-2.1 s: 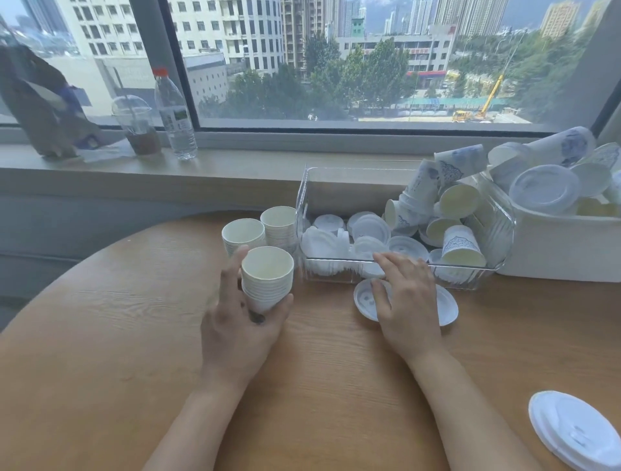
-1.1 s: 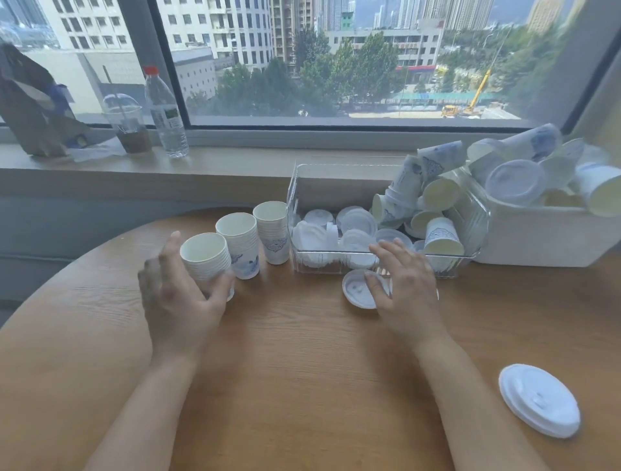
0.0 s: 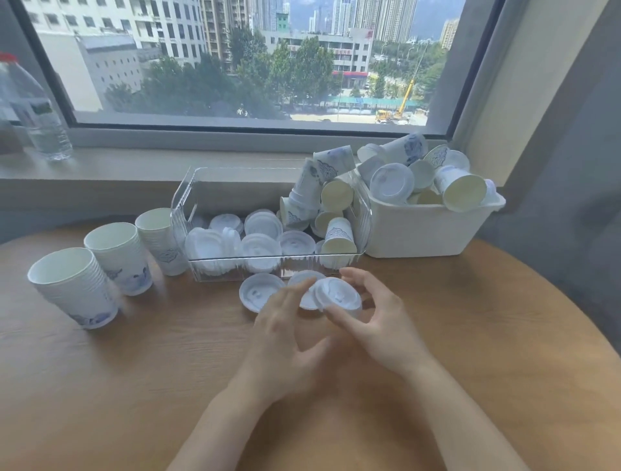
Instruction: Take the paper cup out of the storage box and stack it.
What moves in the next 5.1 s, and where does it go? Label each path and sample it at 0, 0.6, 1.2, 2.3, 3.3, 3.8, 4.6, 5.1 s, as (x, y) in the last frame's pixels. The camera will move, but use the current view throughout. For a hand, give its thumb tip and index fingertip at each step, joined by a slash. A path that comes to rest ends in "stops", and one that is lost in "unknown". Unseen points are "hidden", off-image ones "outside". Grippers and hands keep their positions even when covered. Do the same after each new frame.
stack of white plastic lids: (338, 296) (307, 298) stops
paper cup with blue flower: (339, 242) (334, 235) (281, 251) (266, 258) (259, 258) (258, 261) (263, 261) (273, 265)
blue-patterned paper cup: (308, 183) (308, 183) (308, 183) (307, 186) (260, 235) hidden hidden hidden
paper cup with blue flower: (334, 161) (334, 161) (334, 161) (334, 161) (334, 161) (334, 161) (273, 195) (291, 223)
left hand: (338, 338)/(317, 278) (269, 282)/(264, 258) (287, 268)/(258, 234) (277, 263)/(241, 228) (272, 257)/(226, 222) (272, 257)/(233, 229) (276, 263)/(236, 226) (284, 268)/(248, 228)
right hand: (324, 309)/(338, 273) (321, 254)/(331, 245) (277, 242)/(276, 232) (308, 202)/(291, 172) (264, 233)/(262, 221) (257, 202)/(256, 190) (273, 186)/(269, 186) (291, 214)/(285, 213)

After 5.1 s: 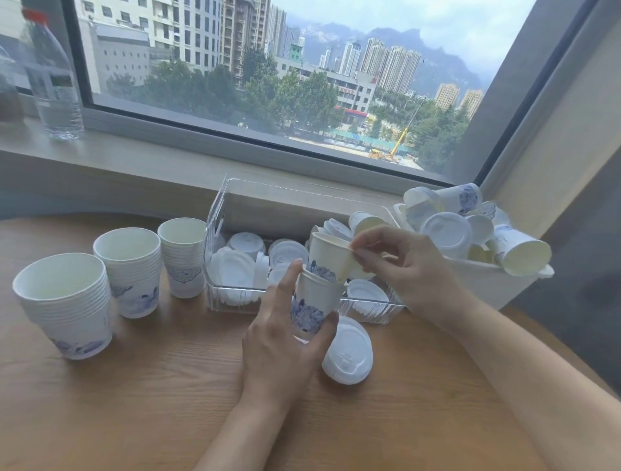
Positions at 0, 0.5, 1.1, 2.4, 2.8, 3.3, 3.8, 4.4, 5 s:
paper cup with blue flower: (331, 257) (319, 284) hidden hidden hidden hidden hidden hidden hidden
blue-patterned paper cup: (366, 224) (366, 224) (360, 221) (322, 281) hidden hidden hidden hidden hidden
paper cup with blue flower: (359, 261) (359, 261) (359, 261) (359, 261) (361, 255) (359, 242) (344, 246) (320, 278) hidden
left hand: (334, 316)/(297, 261) (334, 317)/(301, 261) (336, 317)/(300, 261) (340, 320)/(300, 258) (343, 323)/(306, 265) (342, 322)/(304, 262) (343, 324)/(306, 261) (340, 319)/(300, 254) (335, 317)/(296, 256)
right hand: (354, 253)/(351, 253) (343, 267)/(338, 267) (353, 241)/(368, 212) (330, 284)/(318, 270) (359, 272)/(359, 266) (348, 259)/(370, 227) (360, 242)/(363, 224) (331, 268)/(316, 277) (324, 249)/(313, 238)

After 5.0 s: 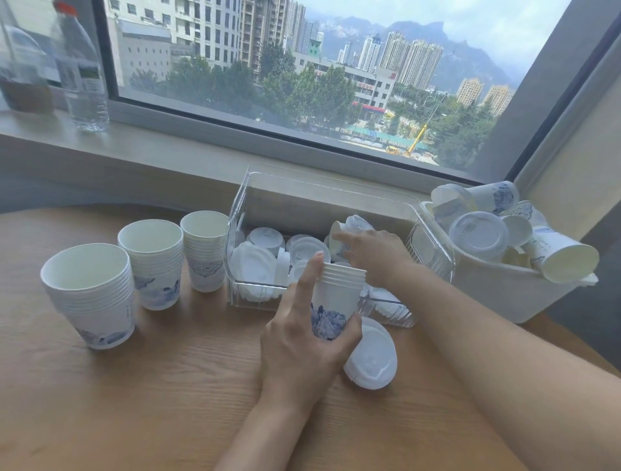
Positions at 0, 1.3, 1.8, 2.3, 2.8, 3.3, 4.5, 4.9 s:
paper cup with blue flower: (334, 306) (507, 313) (505, 304) (500, 303) (513, 309) (505, 303) (488, 292) (495, 293)
blue-patterned paper cup: (343, 239) (587, 274) hidden hidden hidden hidden hidden hidden
blue-patterned paper cup: (563, 256) (563, 256) (563, 256) (569, 248) (567, 258) (524, 271) hidden hidden
paper cup with blue flower: (493, 197) (493, 197) (493, 197) (493, 197) (493, 197) (493, 197) (487, 199) (540, 177)
left hand: (360, 319)/(320, 253) (517, 348)/(508, 257) (523, 331)/(508, 260) (518, 332)/(496, 254) (522, 340)/(510, 256) (509, 332)/(510, 244) (496, 323)/(487, 244) (511, 325)/(492, 242)
right hand: (346, 247)/(334, 235) (577, 281)/(556, 275) (538, 285)/(563, 228) (557, 272)/(579, 231) (598, 253)/(567, 229) (532, 252)/(508, 232) (505, 178)/(498, 181) (565, 156)/(560, 150)

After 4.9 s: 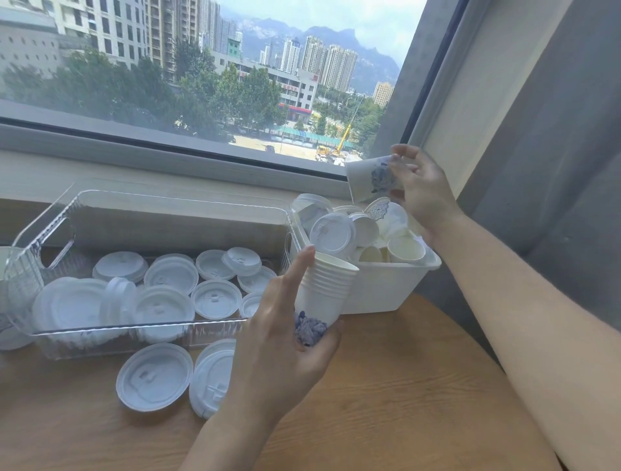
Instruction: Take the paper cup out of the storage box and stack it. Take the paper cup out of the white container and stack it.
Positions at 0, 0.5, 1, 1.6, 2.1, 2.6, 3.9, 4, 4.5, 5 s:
paper cup with blue flower: (320, 300) (328, 305) (328, 306) (326, 302) (324, 303) (327, 337) outside outside outside outside
paper cup with blue flower: (374, 178) (333, 232) (337, 254) hidden hidden hidden hidden hidden hidden hidden
blue-patterned paper cup: (363, 230) (363, 230) (363, 230) (363, 230) (370, 222) (363, 227) outside outside hidden hidden
left hand: (340, 328)/(310, 250) (351, 340)/(307, 245) (349, 336)/(311, 245) (351, 333)/(314, 250) (348, 334)/(314, 254) (351, 378)/(318, 280) unknown
right hand: (391, 157)/(390, 151) (358, 244)/(367, 238) (364, 268)/(361, 239) (363, 246)/(368, 206) (373, 234)/(379, 204) (383, 258)/(402, 228) outside outside outside outside

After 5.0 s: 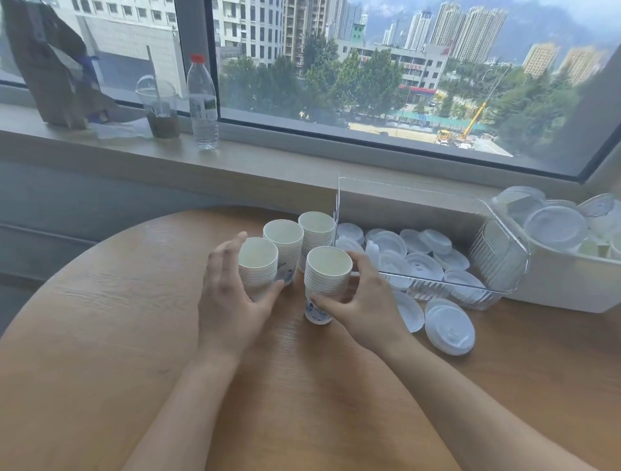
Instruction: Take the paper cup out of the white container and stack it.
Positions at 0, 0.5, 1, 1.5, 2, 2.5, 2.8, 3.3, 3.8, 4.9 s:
paper cup with blue flower: (326, 284) (318, 273) stops
white plastic container: (561, 270) (561, 270) (561, 270) (565, 270) (583, 291) outside outside (588, 465) (561, 456) (576, 452)
paper cup with blue lace pattern: (597, 207) (597, 207) (597, 207) (597, 207) (597, 207) (597, 207) (597, 207) (597, 207) (597, 207) (446, 265)
left hand: (279, 283)/(244, 236) (275, 279)/(240, 233) (464, 271)/(457, 218) (595, 272)/(600, 254) (610, 278)/(608, 272) outside outside outside outside outside
right hand: (310, 295)/(336, 257) (313, 290)/(342, 250) (532, 285)/(539, 262) (613, 272)/(607, 252) outside outside outside outside outside outside

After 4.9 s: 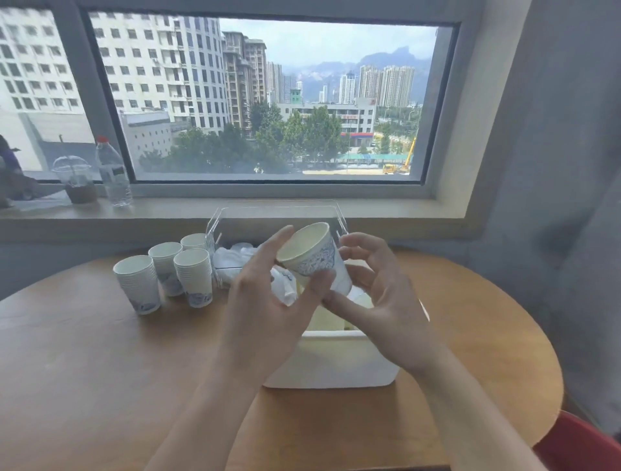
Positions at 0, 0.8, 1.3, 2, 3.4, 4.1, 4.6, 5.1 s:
paper cup with blue lace pattern: (315, 258) (328, 312) (312, 365) (309, 374) (285, 365) (294, 364) stops
paper cup with blue lace pattern: hidden (373, 306) (372, 305) (374, 289) (291, 341) hidden hidden hidden
paper cup with blue lace pattern: (325, 319) (325, 319) (325, 319) (325, 319) (312, 320) (326, 290) (294, 345) (282, 356)
left hand: (328, 272)/(294, 225) (366, 339)/(337, 272) (344, 402)/(314, 328) (329, 411)/(304, 339) (288, 403)/(260, 336) (299, 402)/(268, 337) (302, 399)/(270, 334) (292, 402)/(265, 331)
right hand: (322, 296)/(342, 243) (364, 331)/(365, 280) (350, 326)/(356, 288) (372, 328)/(370, 283) (327, 303)/(319, 316) (331, 292)/(338, 267) (316, 356)/(296, 316) (310, 283)/(310, 264)

